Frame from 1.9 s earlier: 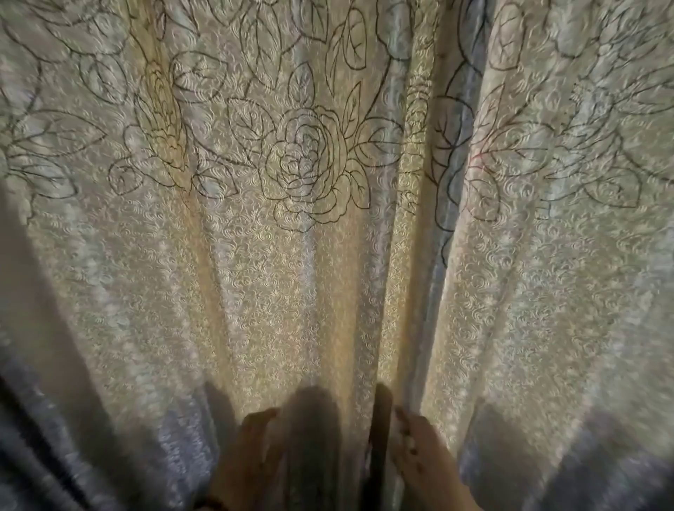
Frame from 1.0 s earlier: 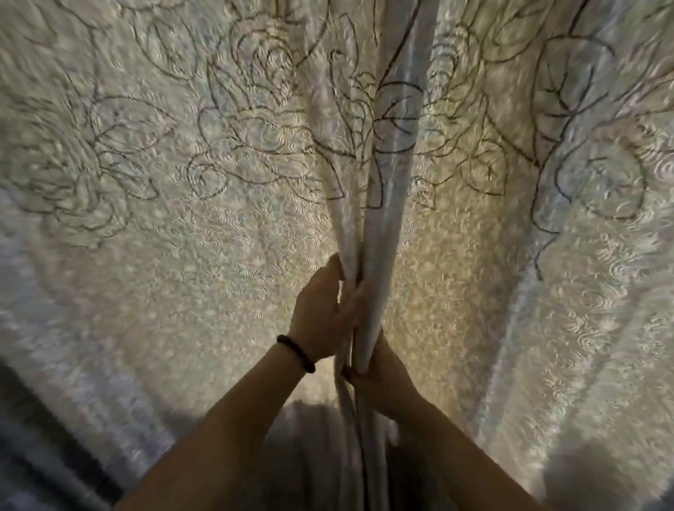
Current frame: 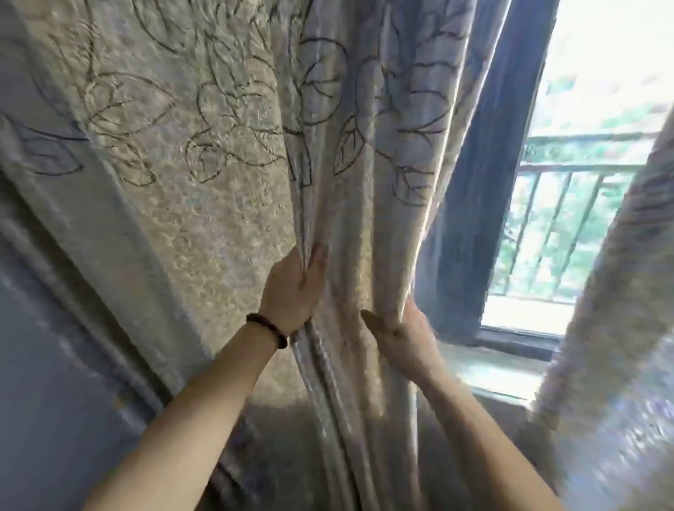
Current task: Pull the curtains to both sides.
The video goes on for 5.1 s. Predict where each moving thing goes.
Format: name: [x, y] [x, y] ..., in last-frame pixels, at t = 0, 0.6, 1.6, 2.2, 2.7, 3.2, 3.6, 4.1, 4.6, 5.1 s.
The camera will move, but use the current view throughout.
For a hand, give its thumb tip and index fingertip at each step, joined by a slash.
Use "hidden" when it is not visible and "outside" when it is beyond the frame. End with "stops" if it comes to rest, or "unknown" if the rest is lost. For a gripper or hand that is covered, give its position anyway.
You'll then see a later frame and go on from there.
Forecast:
grey curtain with black rose pattern: [284, 253] [103, 238] [83, 180] outside outside outside [17, 190] outside [2, 210] [75, 211]
left hand: [324, 245]/[316, 276] [18, 232]/[38, 245] [95, 204]/[102, 214] outside outside outside [8, 158]/outside outside [16, 175]/outside [142, 241]/[138, 222]
right hand: [365, 314]/[389, 283] [113, 288]/[131, 271] [76, 85]/[85, 39] outside outside outside/[23, 195] [5, 258]/[62, 220] [8, 252]/[5, 215] [59, 274]/[61, 255] [150, 297]/[167, 286]

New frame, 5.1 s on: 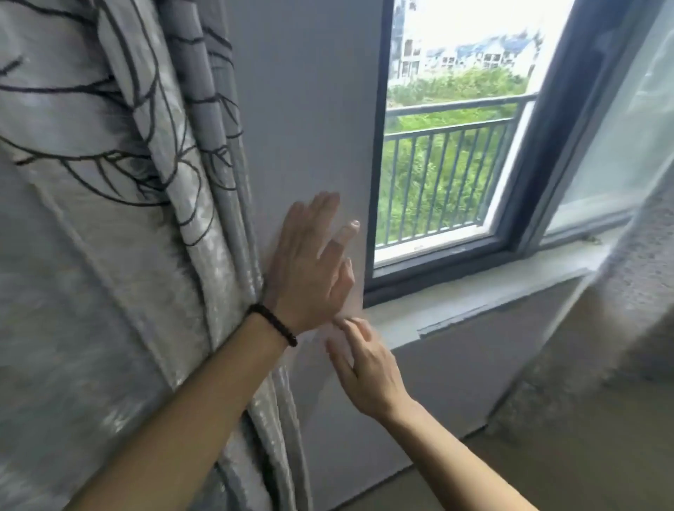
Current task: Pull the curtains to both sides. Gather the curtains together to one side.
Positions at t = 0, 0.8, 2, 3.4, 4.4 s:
silver curtain with red and black branch pattern: [611, 316] [611, 316] outside outside outside
left hand: [336, 253]/[349, 219] [657, 193]/[633, 166] outside outside outside
right hand: [331, 341]/[332, 317] [649, 259]/outside outside outside outside

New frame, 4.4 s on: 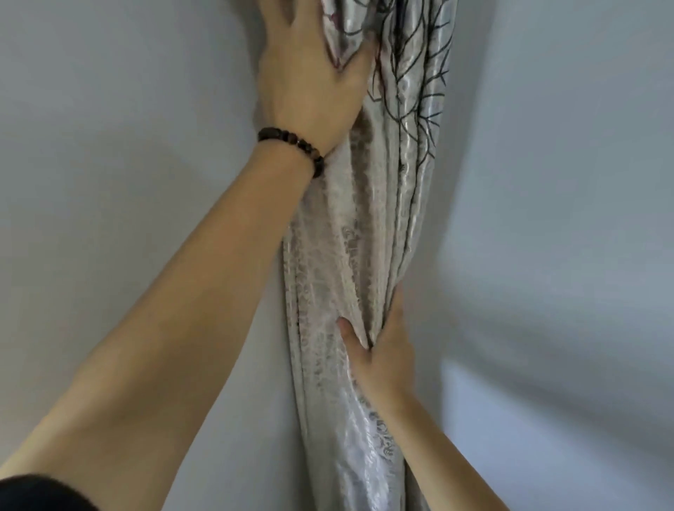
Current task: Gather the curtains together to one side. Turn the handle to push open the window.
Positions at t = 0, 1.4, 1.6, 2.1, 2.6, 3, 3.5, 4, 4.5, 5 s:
silver curtain with red and black branch pattern: [353, 242] [288, 383] [288, 383] outside hidden hidden hidden hidden hidden hidden
left hand: [369, 29]/outside outside outside unknown
right hand: [341, 320]/[398, 276] outside outside unknown

